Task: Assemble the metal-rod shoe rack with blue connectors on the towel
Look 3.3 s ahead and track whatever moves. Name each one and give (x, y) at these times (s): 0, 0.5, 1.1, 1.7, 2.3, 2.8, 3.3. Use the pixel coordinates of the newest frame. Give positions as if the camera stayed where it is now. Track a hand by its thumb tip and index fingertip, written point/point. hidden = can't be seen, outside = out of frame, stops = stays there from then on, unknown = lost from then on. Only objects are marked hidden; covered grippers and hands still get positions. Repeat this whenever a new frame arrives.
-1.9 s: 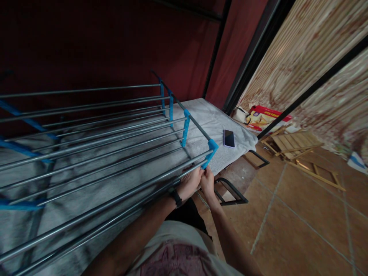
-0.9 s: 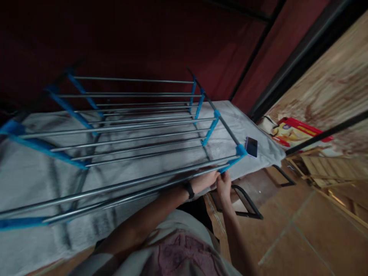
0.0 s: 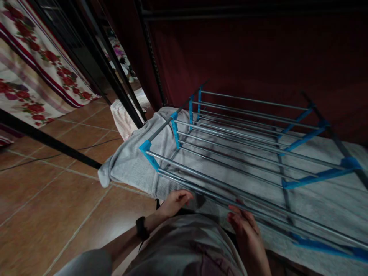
metal-rod shoe rack with blue connectors: (239, 157) (236, 155) (235, 154) (233, 154) (232, 154) (230, 155) (227, 154)
left hand: (190, 196)/(192, 200) (163, 175)/(160, 166) (165, 174)/(162, 166) (156, 172)/(158, 166) (154, 170)/(159, 165) (156, 169)/(158, 159) (158, 168)/(159, 163)

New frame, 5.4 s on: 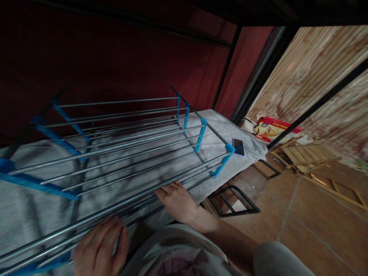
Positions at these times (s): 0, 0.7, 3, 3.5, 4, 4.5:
metal-rod shoe rack with blue connectors: (132, 157) (131, 153) (134, 158) (151, 159) (147, 160) (150, 161)
left hand: (125, 236)/(120, 228) (144, 209)/(147, 197) (199, 180)/(201, 180) unknown
right hand: (161, 199)/(157, 197) (216, 179)/(215, 170) (212, 176)/(212, 172) (213, 177)/(213, 171) (211, 196)/(211, 191) (164, 213)/(154, 209)

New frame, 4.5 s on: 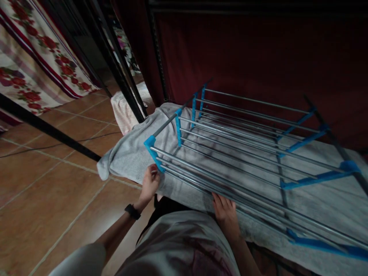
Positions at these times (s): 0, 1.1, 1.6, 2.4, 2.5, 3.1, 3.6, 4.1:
metal-rod shoe rack with blue connectors: (236, 157) (236, 156) (236, 155) (229, 147) (229, 147) (225, 143) stops
left hand: (159, 175)/(158, 169) (164, 175)/(165, 173) (165, 176)/(167, 172) (167, 188)/(172, 177) (170, 191)/(176, 182) (246, 211)/(262, 209) (301, 234)/(304, 230) (314, 240)/(309, 231)
right hand: (217, 204)/(212, 194) (216, 204)/(214, 197) (217, 203)/(214, 197) (241, 225)/(234, 216) (248, 230)/(242, 220) (308, 238)/(308, 233) (305, 239)/(311, 229) (305, 241)/(307, 231)

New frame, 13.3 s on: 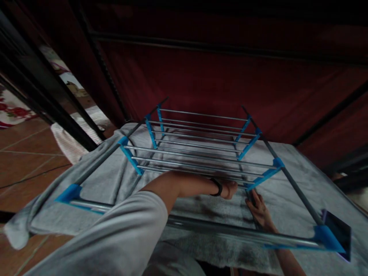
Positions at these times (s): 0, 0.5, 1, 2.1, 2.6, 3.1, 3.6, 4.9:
metal-rod shoe rack with blue connectors: (198, 165) (195, 171) (195, 171) (195, 167) (197, 167) (199, 173) (197, 174) (199, 168)
left hand: (238, 195)/(241, 192) (196, 209)/(203, 203) (61, 184)/(62, 180) (117, 224)/(122, 216) (118, 222)/(121, 217) (120, 221)/(120, 219) (120, 220)/(119, 221) (121, 220)/(121, 222)
right hand: (248, 200)/(252, 189) (263, 205)/(258, 191) outside/(220, 262) (163, 231)/(160, 224) (166, 230)/(164, 224) (167, 230)/(164, 227) (164, 229)/(163, 226) (168, 231)/(171, 224)

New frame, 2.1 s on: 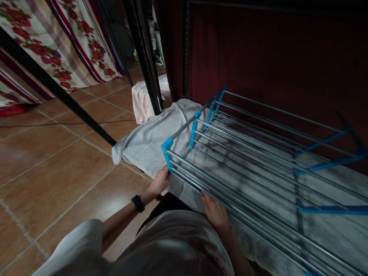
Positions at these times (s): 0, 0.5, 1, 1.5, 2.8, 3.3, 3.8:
metal-rod shoe rack with blue connectors: (246, 159) (248, 160) (247, 167) (244, 166) (250, 162) stops
right hand: (204, 199)/(200, 192) (205, 199)/(202, 193) (205, 199)/(200, 195) (204, 198)/(200, 195) (207, 201)/(208, 197) stops

